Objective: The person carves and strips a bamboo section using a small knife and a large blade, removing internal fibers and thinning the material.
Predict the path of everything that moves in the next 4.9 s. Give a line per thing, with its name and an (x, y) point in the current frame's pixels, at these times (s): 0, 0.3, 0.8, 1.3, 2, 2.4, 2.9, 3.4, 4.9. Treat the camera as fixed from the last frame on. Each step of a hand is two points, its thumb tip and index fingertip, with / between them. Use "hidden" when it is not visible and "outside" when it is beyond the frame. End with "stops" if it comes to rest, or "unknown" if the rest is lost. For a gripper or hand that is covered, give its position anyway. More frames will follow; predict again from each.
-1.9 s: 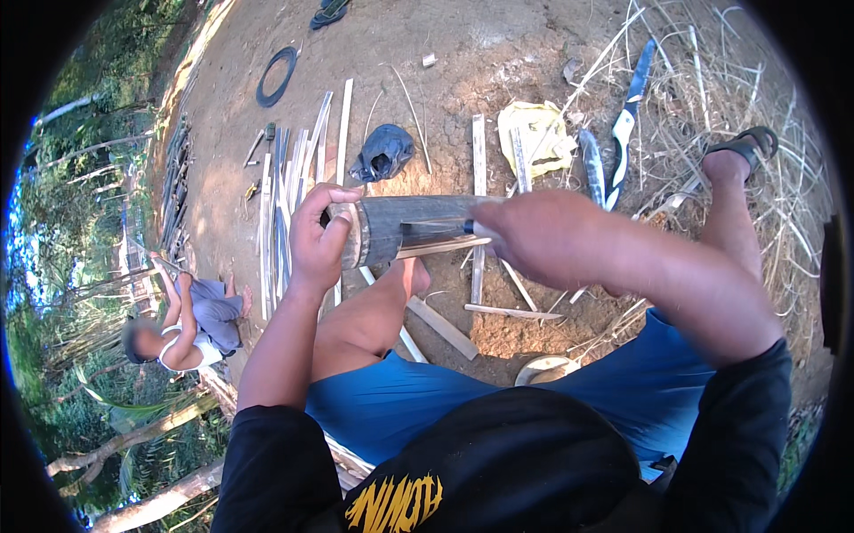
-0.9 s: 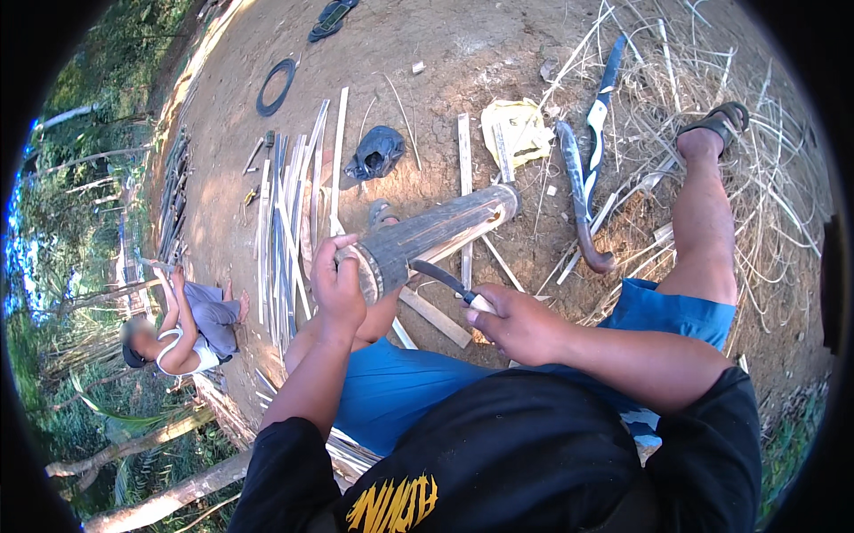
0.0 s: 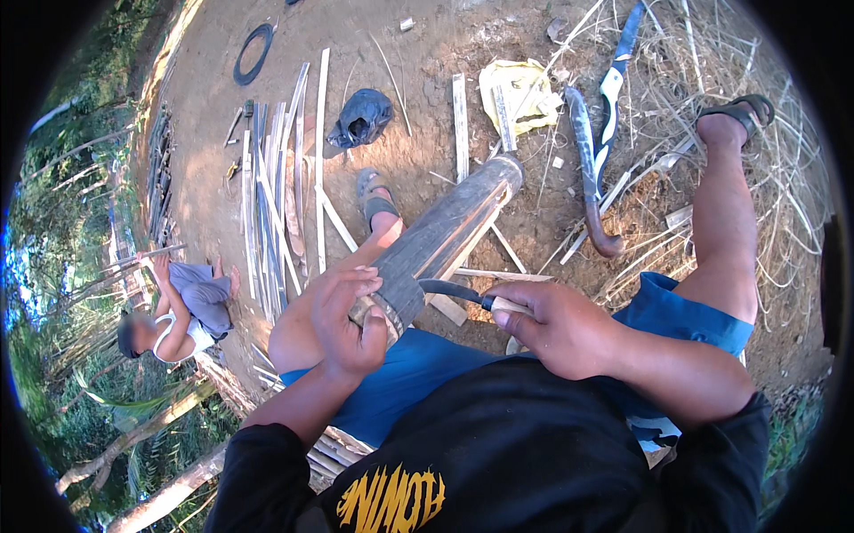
dark bamboo tube section: (440, 237) (429, 230) (411, 235) (416, 235) (438, 229) (437, 214) (439, 218) (436, 202) (349, 206)
small curved knife with pale wooden handle: (486, 302) (468, 280) (450, 275) (475, 283) (505, 292) (512, 257) (493, 227) (476, 185) (396, 160)
left hand: (372, 309)/(375, 285) (369, 307)/(370, 286) (360, 300)/(359, 282) (372, 272)/(361, 252) (422, 323)/(403, 291) (438, 355)/(427, 309) (452, 358)/(448, 320) (449, 331)/(447, 302) (334, 213)/(289, 172)
right hand: (500, 317)/(492, 300) (484, 294)/(490, 296) (458, 285)/(468, 283) (479, 303)/(476, 285) (509, 303)/(501, 291) (522, 263)/(510, 255) (509, 221)/(504, 224) (552, 95)/(524, 134) (476, 66)/(445, 108)

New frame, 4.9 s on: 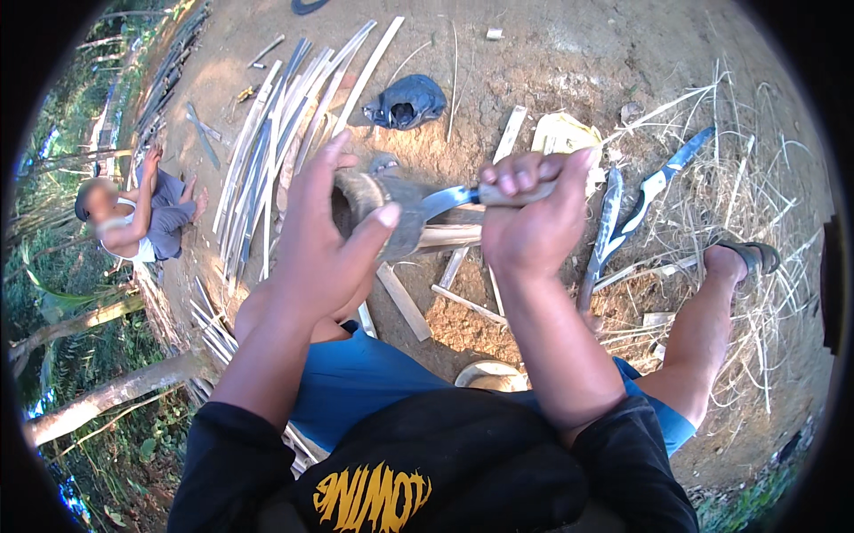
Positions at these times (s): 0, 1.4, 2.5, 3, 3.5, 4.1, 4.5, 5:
dark bamboo tube section: (407, 220) (432, 206) (462, 213) (445, 215) (443, 215) (440, 224) (437, 218) (433, 198)
small curved knife with pale wooden handle: (476, 196) (466, 190) (418, 247) (491, 265) (516, 243) (529, 272) (527, 288) (527, 288)
left hand: (389, 221)/(352, 149) (354, 180)/(359, 148) (383, 148)/(388, 132) (353, 170)/(363, 148) (364, 164)/(369, 142) (337, 181)/(344, 159) (333, 169)/(342, 146) (350, 135)/(353, 101)
right hand: (600, 155)/(550, 173) (517, 145)/(485, 158) (401, 267)/(400, 257) (482, 278)/(487, 271) (517, 262)/(524, 247) (534, 296)/(537, 281) (556, 284)/(567, 270) (584, 288)/(598, 285)

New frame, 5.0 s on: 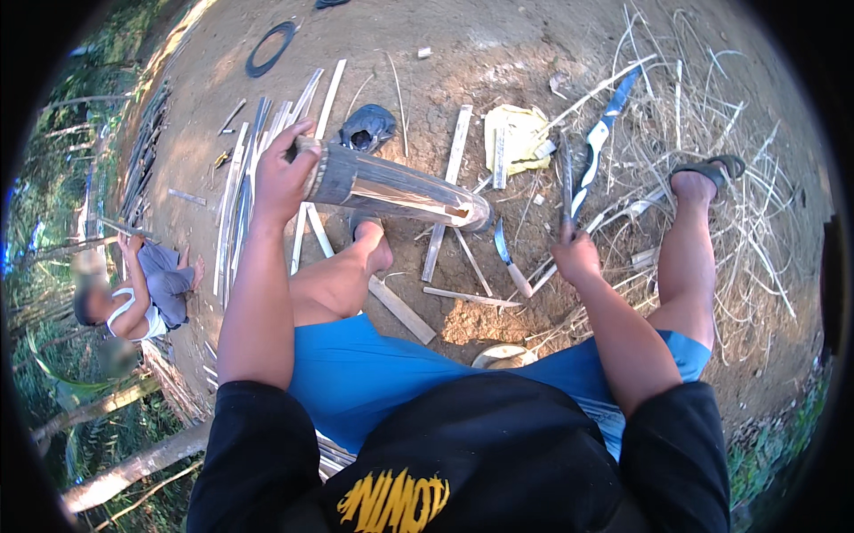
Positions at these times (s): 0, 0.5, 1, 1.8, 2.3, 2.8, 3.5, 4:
machete with curved brown handle: (567, 197) (547, 254) (520, 271) (512, 294) (490, 298) (490, 288) (485, 269) (413, 292)
left hand: (314, 149)/(312, 125) (318, 158)/(322, 116) (328, 145)/(341, 113) (334, 147)/(343, 127) (334, 151)/(338, 139) (332, 147)/(336, 138) (336, 125)/(339, 125) (320, 116)/(319, 126)
right hand: (559, 244)/(573, 240) (624, 357)/(614, 304) (594, 349)/(592, 298) (594, 393)/(584, 328) (561, 393)/(561, 323) (574, 370)/(560, 304) (564, 386)/(566, 287) (466, 396)/(474, 309)

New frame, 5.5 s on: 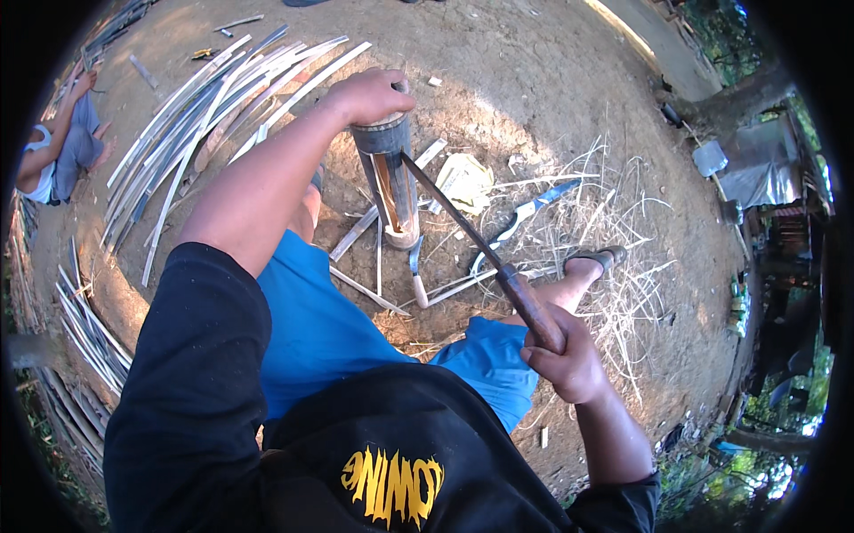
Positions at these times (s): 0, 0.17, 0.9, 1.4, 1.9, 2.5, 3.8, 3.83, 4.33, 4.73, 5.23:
dark bamboo tube section: (391, 176) (391, 179) (392, 175) (389, 173) (394, 167) (419, 162) (383, 171) (383, 171) (363, 178) (360, 200) (357, 211)
machete with curved brown handle: (483, 248) (481, 259) (467, 249) (458, 243) (463, 222) (534, 214) (468, 277) (468, 278) (494, 242) (480, 239) (469, 241)
left hand: (405, 102)/(398, 89) (406, 103)/(397, 86) (413, 97)/(398, 84) (403, 84)/(389, 83) (413, 74)/(397, 74) (470, 87)/(454, 80) (377, 92)/(375, 73) (376, 91)/(373, 72) (327, 98)/(322, 82) (300, 141)/(299, 112) (288, 165)/(289, 131)
right hand: (523, 355)/(527, 332) (512, 365)/(515, 338) (494, 351)/(499, 312) (490, 333)/(496, 305) (499, 315)/(505, 288) (590, 306)/(582, 271) (502, 361)/(496, 324) (503, 361)/(498, 324) (494, 284)/(503, 265) (473, 274)/(482, 252) (465, 278)/(470, 265)

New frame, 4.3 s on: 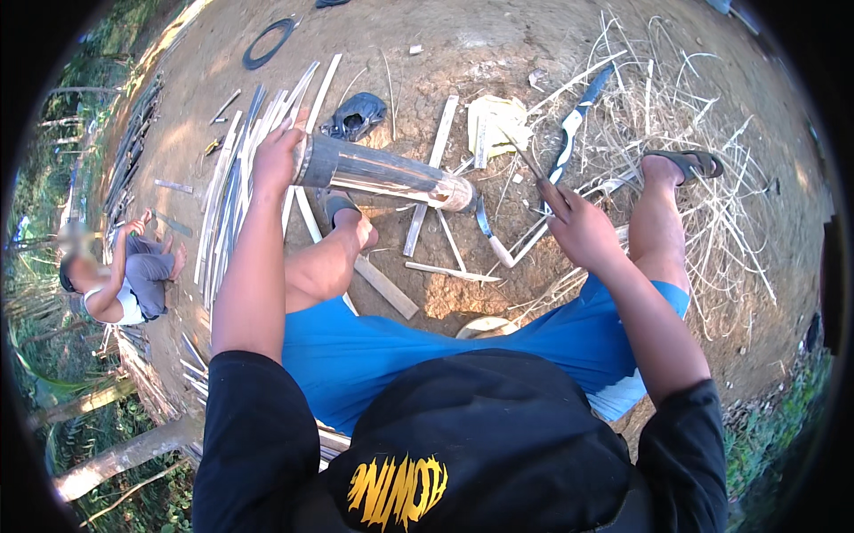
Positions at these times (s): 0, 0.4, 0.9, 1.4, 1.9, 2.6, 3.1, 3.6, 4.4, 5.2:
dark bamboo tube section: (382, 175) (383, 197) (383, 208) (385, 191) (391, 161) (404, 157) (400, 155) (402, 154) (399, 154) (411, 126)
machete with curved brown handle: (536, 173) (539, 175) (533, 181) (533, 180) (534, 156) (498, 234) (486, 237) (501, 214) (514, 180) (536, 139)
left hand: (300, 132)/(295, 120) (295, 180)/(286, 157) (293, 205)/(283, 178) (297, 168)/(290, 150) (327, 111)/(325, 90) (355, 104)/(352, 73) (352, 105)/(350, 75) (360, 103)/(360, 74) (357, 98)/(328, 90) (404, 99)/(424, 66)
right hand: (556, 219)/(560, 193) (548, 213)/(549, 187) (543, 221)/(545, 205) (537, 220)/(546, 206) (572, 227)/(570, 224) (548, 296)/(544, 279) (547, 337)/(538, 269) (557, 296)/(554, 225) (604, 238)/(617, 188) (628, 116)/(630, 109)

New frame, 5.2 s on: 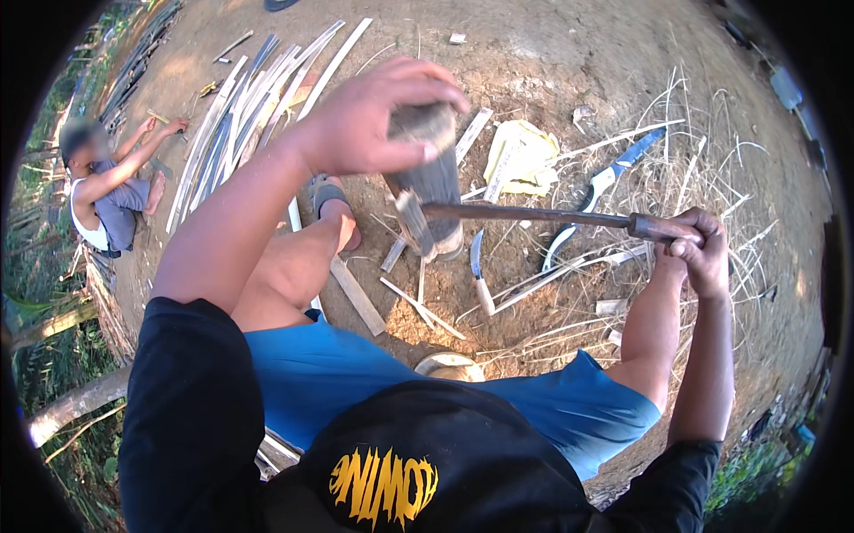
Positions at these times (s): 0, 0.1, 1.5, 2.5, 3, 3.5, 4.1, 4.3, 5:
dark bamboo tube section: (430, 184) (441, 182) (410, 202) (456, 175) (435, 170) (421, 183) (434, 204) (432, 210) (429, 230)
machete with curved brown handle: (567, 216) (573, 213) (517, 279) (542, 190) (570, 222) (556, 232) (541, 247) stops
bunch of split bamboo slivers: (414, 223) (422, 225) (407, 230) (434, 223) (448, 186) (450, 184) (467, 186) (477, 200) (524, 302)
left hand: (431, 143)/(472, 101) (440, 142)/(483, 103) (400, 121)/(417, 72) (497, 142)/(535, 109) (457, 67)/(456, 40) (399, 68)/(373, 46) (435, 96)/(401, 58) (439, 109)/(403, 66) (456, 139)/(426, 83)
right hand: (678, 245)/(679, 222) (683, 236)/(682, 214) (553, 373)/(567, 323) (601, 170)/(601, 162) (620, 256)/(625, 237) (545, 273)/(559, 276) (463, 235)/(487, 217) (478, 249)/(493, 243) (523, 340)/(525, 342)

